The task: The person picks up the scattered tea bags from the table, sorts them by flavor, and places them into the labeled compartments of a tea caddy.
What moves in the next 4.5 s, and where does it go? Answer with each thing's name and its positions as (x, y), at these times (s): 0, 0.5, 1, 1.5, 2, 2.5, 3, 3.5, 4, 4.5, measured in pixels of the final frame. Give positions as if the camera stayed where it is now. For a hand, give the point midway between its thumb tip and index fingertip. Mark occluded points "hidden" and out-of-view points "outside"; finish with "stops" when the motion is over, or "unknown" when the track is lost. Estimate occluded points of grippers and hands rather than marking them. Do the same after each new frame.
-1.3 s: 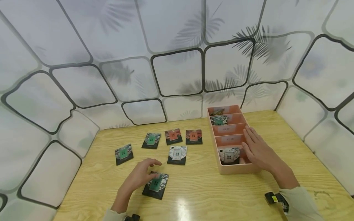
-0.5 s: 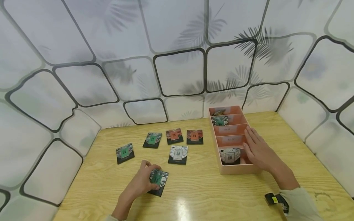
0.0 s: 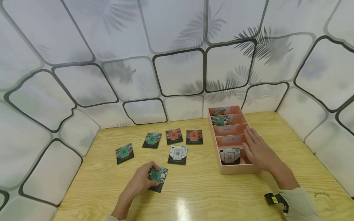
green tea bag: (157, 179) (160, 172) (167, 162) (178, 154) (191, 142) (200, 130) (208, 123) (215, 115) (220, 111) (222, 114)
left hand: (159, 177) (162, 169) (169, 160) (177, 151) (190, 140) (199, 128) (207, 121) (213, 113) (218, 109) (219, 112)

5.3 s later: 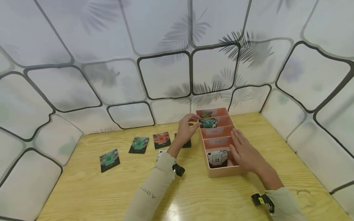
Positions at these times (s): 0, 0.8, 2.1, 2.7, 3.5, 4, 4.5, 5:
red tea bag: (186, 141) (186, 141) (185, 139) (183, 139) (180, 133) (184, 130) (192, 130) (201, 132)
left hand: (200, 121) (188, 126) (184, 139) (182, 139) (183, 133) (184, 128) (193, 128) (201, 128)

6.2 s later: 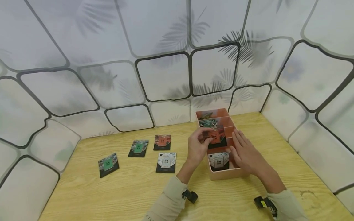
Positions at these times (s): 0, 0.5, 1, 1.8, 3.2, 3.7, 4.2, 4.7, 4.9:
red tea bag: (216, 137) (216, 142) (214, 147) stops
white tea bag: (166, 162) (166, 162) (166, 162) (166, 162) (167, 162) (169, 160) (172, 153) (180, 150) (187, 151)
left hand: (213, 134) (213, 139) (206, 141) (173, 146) (169, 161) (170, 157) (171, 150) (180, 146) (186, 146)

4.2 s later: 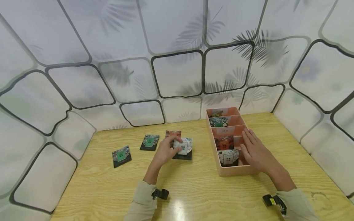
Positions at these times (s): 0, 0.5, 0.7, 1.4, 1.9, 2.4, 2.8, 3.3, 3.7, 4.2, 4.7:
white tea bag: (183, 148) (191, 145) (198, 146) (218, 142) (229, 145) (229, 146) (230, 148) (230, 152) (229, 159) stops
left hand: (182, 145) (191, 142) (197, 142) (214, 138) (225, 142) (226, 143) (226, 146) (226, 148) (223, 145) (211, 135) (192, 128)

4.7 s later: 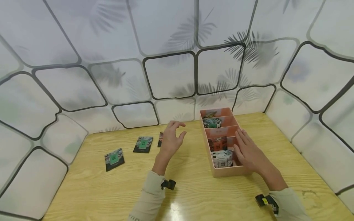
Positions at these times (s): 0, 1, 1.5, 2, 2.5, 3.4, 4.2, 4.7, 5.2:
red tea bag: (161, 139) (161, 139) (169, 139) (169, 141) (168, 138) (177, 132) (193, 132) (202, 132) (212, 132)
left hand: (186, 129) (172, 135) (171, 140) (169, 141) (168, 137) (177, 128) (191, 128) (199, 128) (208, 128)

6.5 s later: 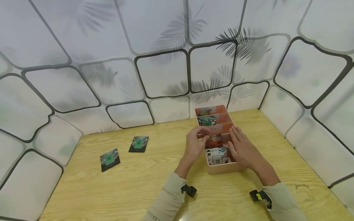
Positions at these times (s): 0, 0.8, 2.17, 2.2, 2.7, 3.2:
left hand: (210, 133) (193, 131) (147, 129) (145, 129) (139, 136) (140, 141)

